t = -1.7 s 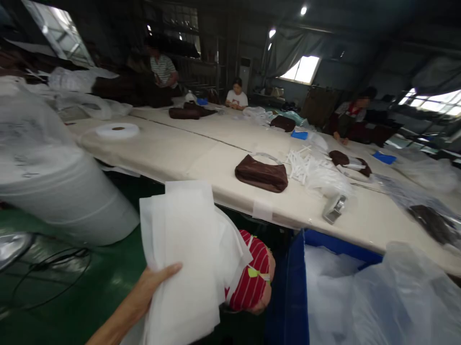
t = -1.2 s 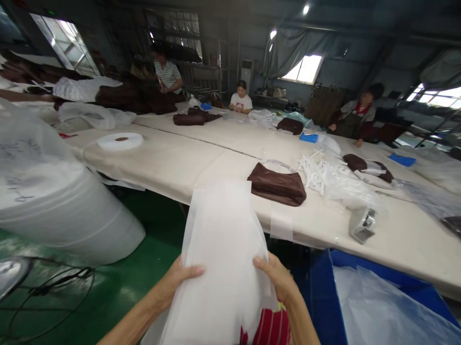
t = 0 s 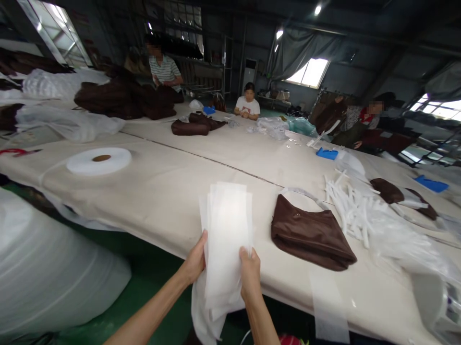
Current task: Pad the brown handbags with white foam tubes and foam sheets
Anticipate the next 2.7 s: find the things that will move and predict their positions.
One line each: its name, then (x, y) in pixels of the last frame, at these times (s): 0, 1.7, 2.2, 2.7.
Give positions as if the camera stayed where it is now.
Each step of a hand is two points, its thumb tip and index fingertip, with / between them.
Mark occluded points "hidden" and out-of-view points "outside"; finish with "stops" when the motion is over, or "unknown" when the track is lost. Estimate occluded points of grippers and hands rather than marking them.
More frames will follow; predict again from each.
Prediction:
stack of white foam sheets: (225, 249) (230, 226) (257, 205) (234, 217)
left hand: (213, 232)/(224, 236) (229, 208)/(231, 206) unknown
right hand: (240, 246)/(239, 243) (233, 215)/(238, 201) (265, 214)/(268, 219) outside

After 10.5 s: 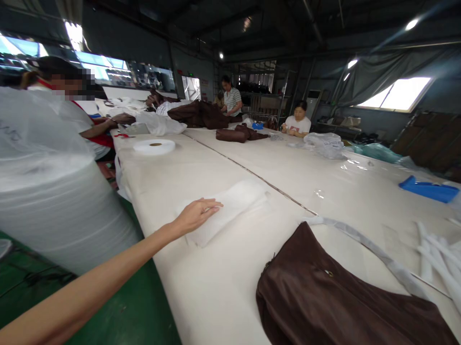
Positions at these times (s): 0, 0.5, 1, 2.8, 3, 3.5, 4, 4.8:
brown handbag: (339, 302) (339, 302) (339, 302) hidden (351, 297) (358, 310) (345, 312) (346, 315)

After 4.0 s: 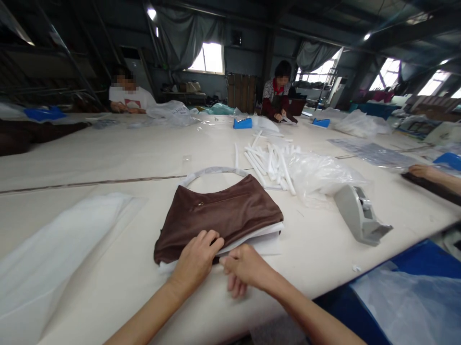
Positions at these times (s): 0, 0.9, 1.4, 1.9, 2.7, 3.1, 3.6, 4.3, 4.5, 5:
thin translucent wrapping strip: hidden hidden (216, 187) (215, 183) (222, 214) (221, 208) (269, 305) (220, 320) (214, 322) (223, 333)
left hand: (209, 246)/(220, 246) (236, 253)/(241, 228) unknown
right hand: (223, 252)/(224, 265) (247, 244)/(240, 241) (219, 189)/(224, 185) (214, 180)/(222, 179) (236, 213)/(221, 217) (242, 216)/(228, 214) (303, 301)/(268, 302) outside/(219, 342) outside (202, 294)/(201, 266)

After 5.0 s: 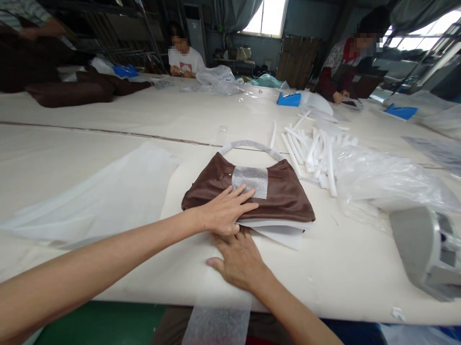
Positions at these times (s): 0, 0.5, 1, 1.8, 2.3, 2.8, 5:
thin translucent wrapping strip: (223, 297) (227, 303) (246, 229) (248, 203) (245, 210) (247, 203) hidden
left hand: (234, 226)/(257, 206) (238, 235)/(259, 211) (237, 238)/(255, 210) (241, 211)/(238, 216) (240, 211)/(244, 213) (240, 202)/(234, 209) unknown
right hand: (212, 258)/(216, 233) (248, 340)/(226, 324) (256, 227)/(249, 228) (252, 190)/(260, 201) (258, 255)/(251, 236) (257, 198)/(265, 215) outside

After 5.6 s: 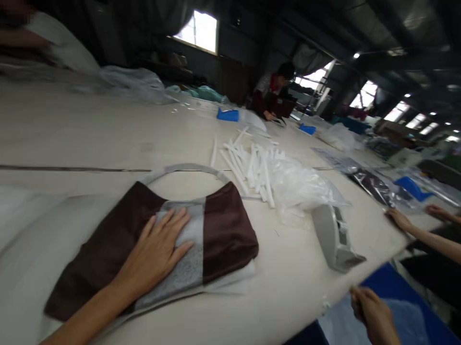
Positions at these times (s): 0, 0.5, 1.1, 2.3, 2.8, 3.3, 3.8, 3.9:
left hand: (186, 245)/(186, 219) (189, 249)/(190, 223) (191, 255)/(191, 228) unknown
right hand: (345, 283)/(354, 299) (206, 233)/(217, 241) (194, 201)/(202, 195) (349, 237)/(347, 246) (357, 266)/(357, 275) (267, 253)/(279, 268) (176, 221)/(180, 219) (175, 221)/(177, 220)

